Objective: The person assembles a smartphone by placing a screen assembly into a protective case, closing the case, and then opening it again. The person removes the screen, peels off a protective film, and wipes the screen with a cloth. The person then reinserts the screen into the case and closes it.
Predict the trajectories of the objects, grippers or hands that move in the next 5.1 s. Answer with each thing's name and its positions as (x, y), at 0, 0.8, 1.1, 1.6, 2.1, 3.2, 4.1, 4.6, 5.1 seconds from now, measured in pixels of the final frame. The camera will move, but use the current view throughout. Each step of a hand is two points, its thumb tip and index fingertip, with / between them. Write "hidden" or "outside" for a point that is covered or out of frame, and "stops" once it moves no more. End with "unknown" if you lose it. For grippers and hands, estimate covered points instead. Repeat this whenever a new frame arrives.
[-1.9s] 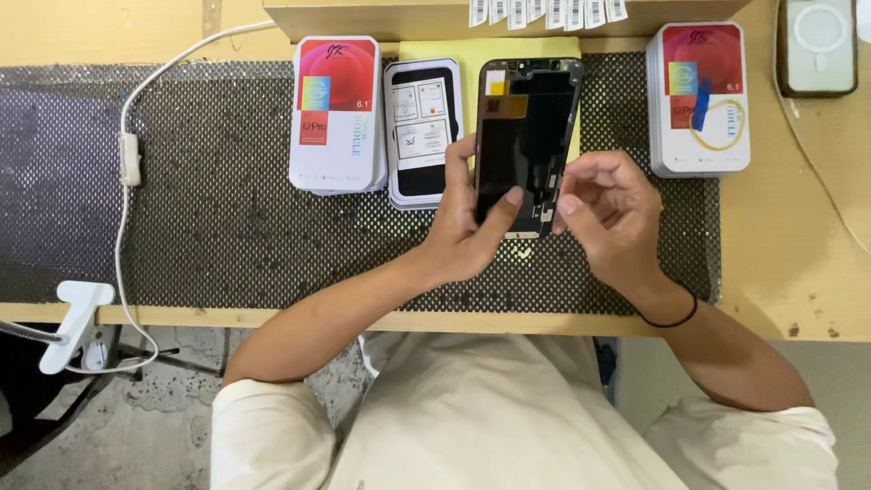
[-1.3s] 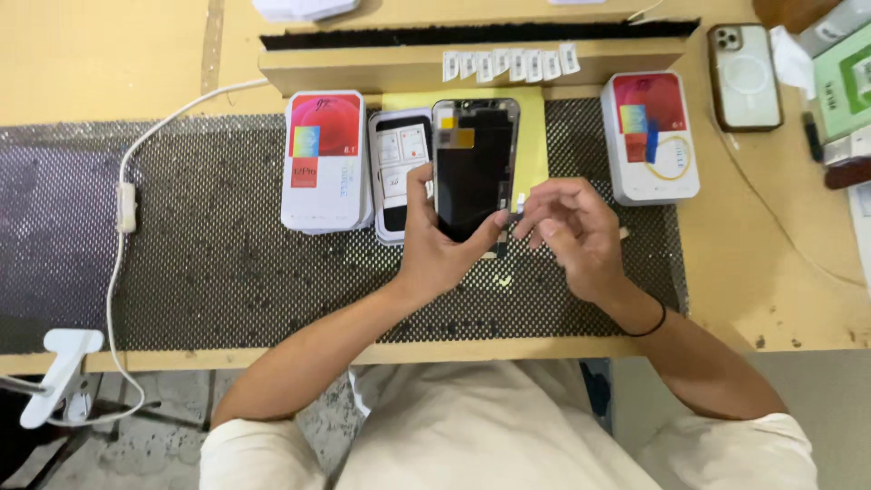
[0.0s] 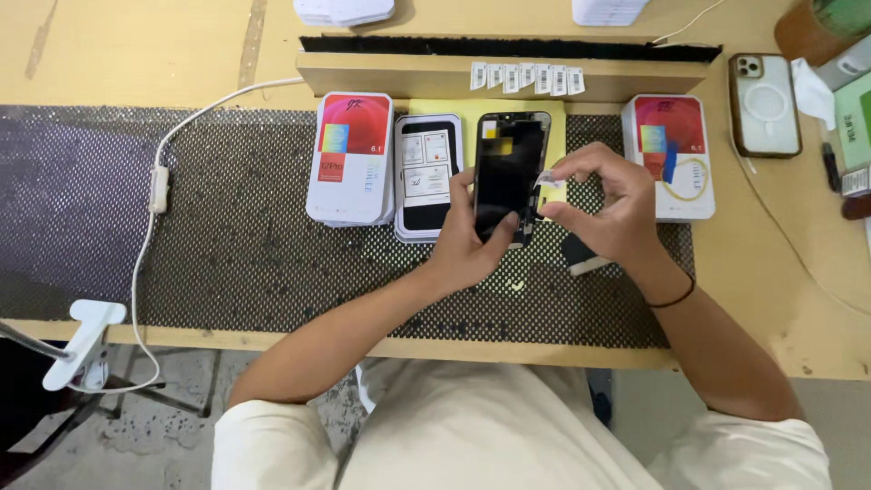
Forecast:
black phone screen assembly: (510, 174) (523, 185) (538, 198) (532, 192) (526, 176) (558, 169) (515, 202) stops
white barcode sticker: (548, 178) (518, 191) (536, 202) (527, 195) (523, 172) (555, 158) (513, 193) stops
white box tray: (427, 177) (427, 177) (427, 177) (427, 177) (427, 177) (506, 192) stops
left hand: (511, 219)/(490, 177) (519, 226)/(504, 186) (529, 239)/(518, 195) (528, 236)/(519, 190) (517, 209)/(509, 170) (497, 234)/(494, 210) (505, 240)/(495, 205) (501, 233)/(502, 202) (501, 229)/(499, 201)
right hand: (531, 210)/(553, 180) (538, 177)/(566, 155) (517, 205)/(545, 160) (546, 194)/(537, 154) (557, 169)/(549, 151) (584, 144)/(577, 133) (538, 194)/(544, 165) (554, 200)/(543, 179) (535, 222)/(535, 187)

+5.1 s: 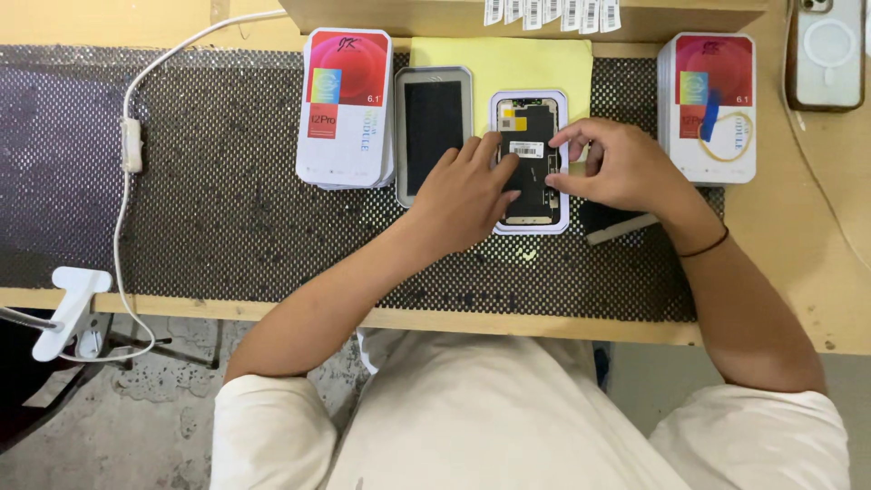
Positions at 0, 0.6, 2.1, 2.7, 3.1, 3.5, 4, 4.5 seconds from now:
black phone screen assembly: (529, 161) (530, 160) (533, 159) (514, 181) (514, 181) (514, 181) (532, 162) (532, 162)
red and white box lid with blue tape: (434, 133) (436, 127) (615, 115) (549, 158) (522, 154) (552, 149) (590, 135) (579, 147)
left hand: (514, 194)/(513, 162) (461, 203)/(458, 190) (548, 231)/(548, 181) (504, 165)/(502, 129) (491, 161)/(487, 138) (511, 155)/(531, 133) (514, 180)/(547, 151) (534, 204)/(536, 179)
right hand: (552, 187)/(553, 146) (567, 136)/(570, 130) (630, 107)/(614, 75) (525, 159)/(563, 117) (524, 172)/(547, 134) (560, 135)/(568, 121) (578, 131)/(590, 107) (559, 143)/(579, 119)

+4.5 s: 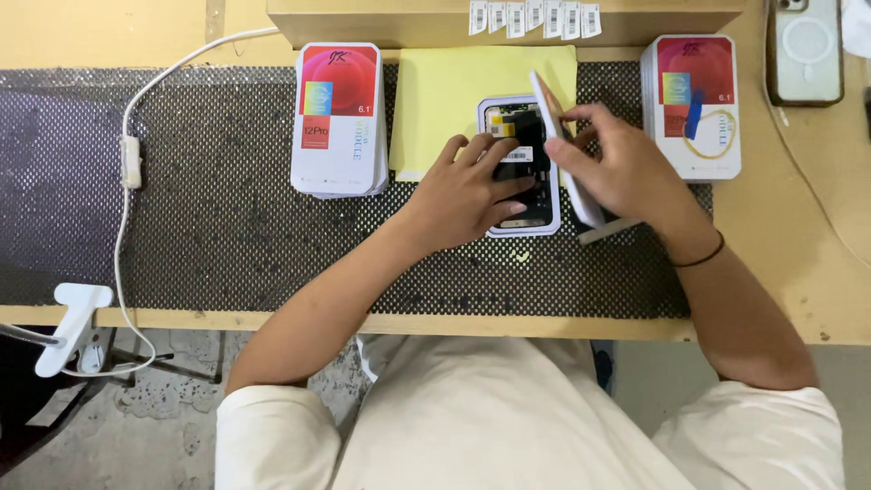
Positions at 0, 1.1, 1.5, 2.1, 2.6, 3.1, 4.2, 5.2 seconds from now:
red and white box lid with blue tape: (565, 150) (505, 166) (504, 166) (527, 146) (626, 113) (700, 98) (700, 108) (700, 108)
red and white box lid: (335, 117) (335, 117) (335, 117) (335, 117) (335, 117) (335, 117) (352, 103) (494, 156)
left hand: (524, 207)/(525, 183) (476, 153)/(465, 132) (473, 154)/(460, 137) (497, 153)/(476, 112) (516, 171)/(518, 142) (512, 170)/(518, 151) (399, 106)/(345, 71) (527, 238)/(488, 151)
right hand: (544, 147)/(564, 123) (485, 180)/(528, 132) (485, 178)/(524, 129) (508, 176)/(554, 100) (575, 141)/(648, 61) (645, 113)/(721, 57) (506, 197)/(510, 151) (546, 134)/(543, 125)

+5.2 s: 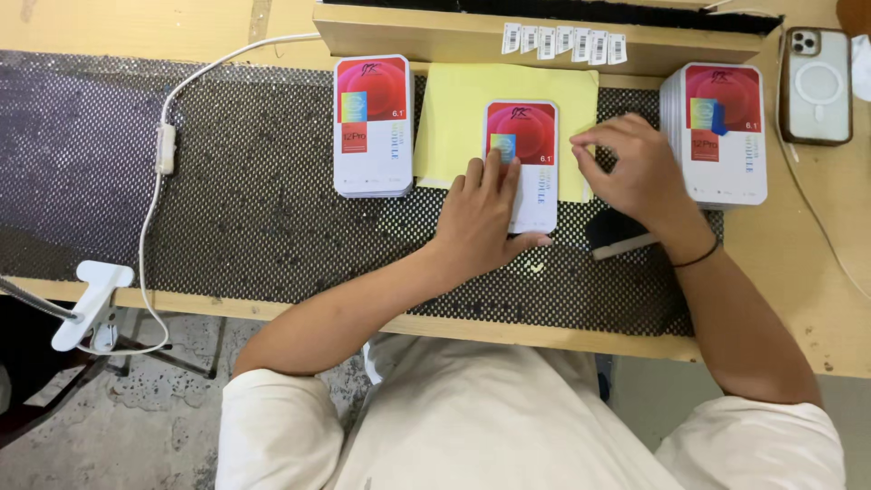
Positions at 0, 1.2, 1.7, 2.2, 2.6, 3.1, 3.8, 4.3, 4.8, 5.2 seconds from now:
red and white box lid: (521, 166) (515, 162) (515, 160) (504, 115) (454, 100) (420, 112) (369, 122) (368, 133) stops
white instruction card: hidden hidden hidden (522, 140) (495, 141) (495, 141) (495, 141) (499, 134) (390, 59) (360, 87)
left hand: (547, 247)/(515, 161) (545, 235)/(513, 163) (545, 232)/(511, 163) (513, 165)/(500, 111) (424, 113)/(422, 110) (392, 111)/(384, 129) (385, 122)/(335, 107) (505, 163)/(483, 120) (398, 111)/(388, 75) (482, 151)/(468, 131)
right hand: (571, 149)/(569, 141) (571, 217)/(566, 217) (563, 233)/(558, 225) (557, 229)/(556, 224) (548, 211)/(553, 201) (544, 211)/(551, 205) (543, 210)/(550, 203) (544, 208)/(554, 204) stops

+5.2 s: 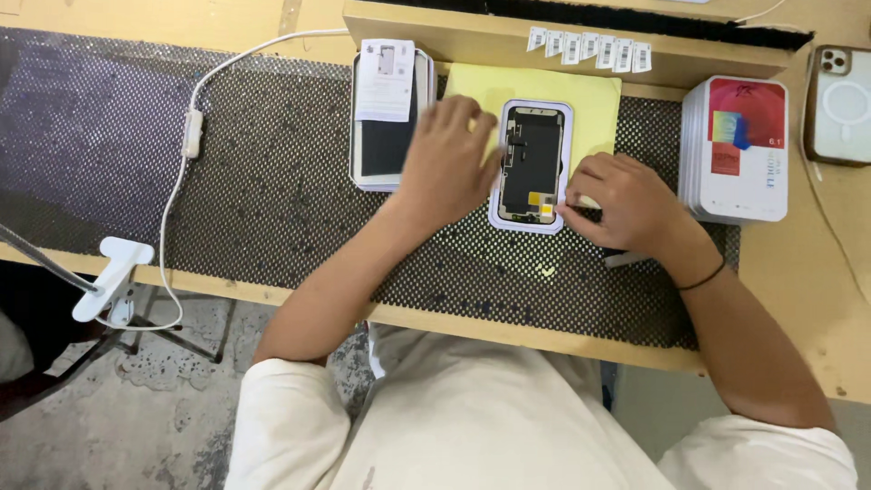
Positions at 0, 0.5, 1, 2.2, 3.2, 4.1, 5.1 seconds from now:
black phone screen assembly: (531, 165) (536, 168) (538, 168) (548, 211) (553, 149) (542, 150) (555, 163)
left hand: (504, 149)/(490, 127) (516, 174)/(500, 168) (536, 194)/(504, 169) (527, 178)/(561, 165) (543, 187)/(542, 112) (555, 204)/(535, 134) (564, 219)/(546, 139)
right hand: (559, 209)/(575, 205) (552, 218)/(561, 195) (549, 226)/(560, 193) (586, 181)/(612, 100) (570, 203)/(605, 155) (587, 198)/(578, 214) (573, 224)/(581, 221)

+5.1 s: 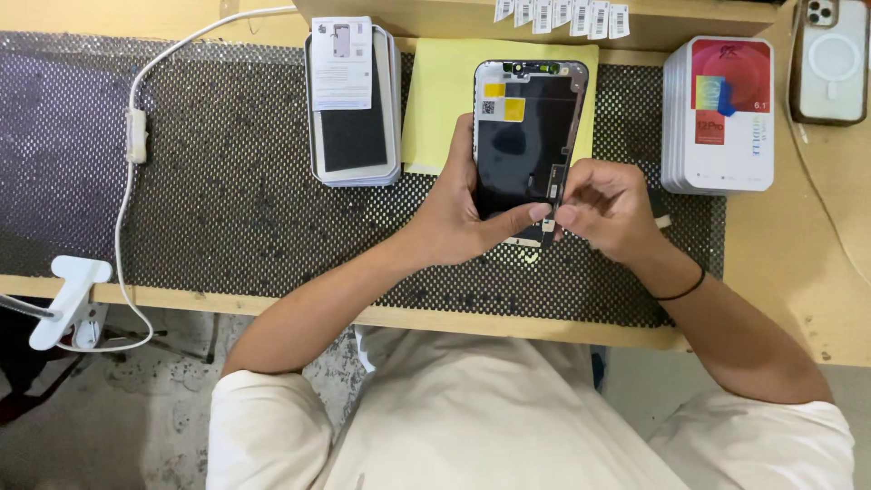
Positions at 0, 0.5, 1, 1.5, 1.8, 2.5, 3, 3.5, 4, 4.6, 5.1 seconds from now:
black phone screen assembly: (527, 150) (531, 150) (528, 149) (528, 150) (526, 149) (511, 136) (515, 133) (515, 136) (514, 137) (515, 145) (516, 144)
left hand: (540, 211)/(515, 125) (535, 210)/(525, 119) (534, 206)/(525, 115) (534, 203)/(529, 116) (532, 203)/(522, 116) (535, 185)/(499, 103) (526, 186)/(510, 105) (535, 197)/(509, 109) (534, 195)/(509, 110) (544, 205)/(500, 109) (538, 198)/(501, 101)
right hand: (551, 212)/(559, 207) (546, 199)/(559, 199) (546, 196)/(555, 195) (546, 195)/(555, 194) (546, 191)/(554, 194) (545, 182)/(544, 188) (558, 173)/(553, 186) (554, 181)/(549, 189) (553, 182)/(549, 187) (558, 202)/(549, 205) (555, 197)/(548, 208)

